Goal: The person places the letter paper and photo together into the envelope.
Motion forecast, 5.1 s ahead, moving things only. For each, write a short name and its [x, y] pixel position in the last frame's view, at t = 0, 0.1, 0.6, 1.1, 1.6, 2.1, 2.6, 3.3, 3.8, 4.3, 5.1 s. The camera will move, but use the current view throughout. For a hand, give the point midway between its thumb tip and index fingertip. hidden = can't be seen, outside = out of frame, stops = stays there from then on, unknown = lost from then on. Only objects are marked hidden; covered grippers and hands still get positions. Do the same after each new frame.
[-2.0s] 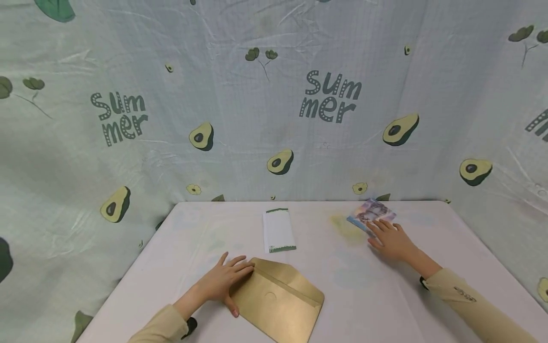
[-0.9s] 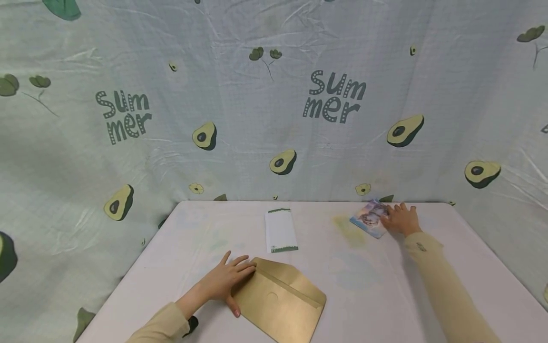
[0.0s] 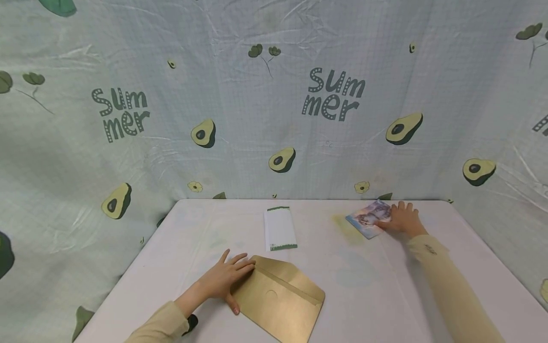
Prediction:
cat photo: [372, 219] [372, 218] [373, 216] [374, 218] [365, 219] [351, 228] [336, 240] [312, 259] [305, 263] [296, 270] [293, 272]
right hand: [381, 216] [382, 216] [390, 210] [392, 209] [384, 216] [371, 223] [355, 232] [334, 250] [328, 254] [318, 260] [313, 264]

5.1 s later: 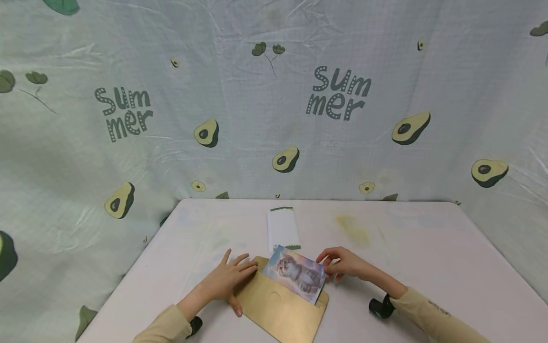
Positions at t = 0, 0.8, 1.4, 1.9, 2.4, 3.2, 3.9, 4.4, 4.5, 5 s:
cat photo: [296, 274] [292, 281] [289, 284] stops
right hand: [317, 267] [310, 273] [304, 284] [299, 291] [297, 293] [294, 242] [285, 214] [280, 216] stops

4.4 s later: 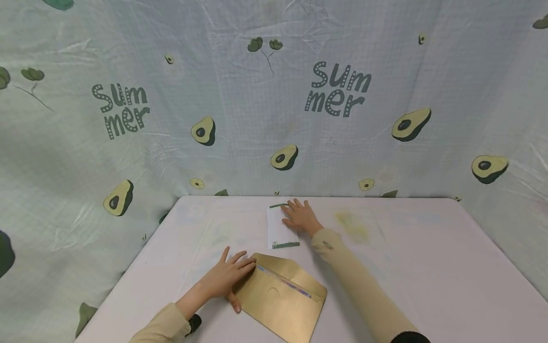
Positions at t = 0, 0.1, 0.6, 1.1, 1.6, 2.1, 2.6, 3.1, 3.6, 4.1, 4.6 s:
white letter paper with green borders: [283, 226] [282, 226] [282, 229] [279, 231] [278, 232] [281, 228] [288, 227] [302, 227] [304, 234] [305, 239] [311, 256]
right hand: [279, 213] [280, 213] [278, 216] [281, 216] [284, 213] [288, 205] [302, 204] [319, 212] [328, 220] [328, 230] [332, 244]

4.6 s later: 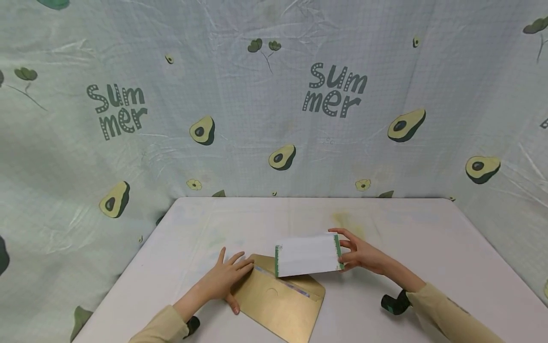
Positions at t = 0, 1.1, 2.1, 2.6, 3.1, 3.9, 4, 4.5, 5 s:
white letter paper with green borders: [309, 255] [326, 260] [298, 272] [287, 273] [287, 270] [285, 272] [285, 272] [285, 274] [284, 277]
right hand: [330, 244] [345, 246] [318, 257] [306, 261] [308, 261] [299, 276] [298, 276] [290, 271] [288, 277]

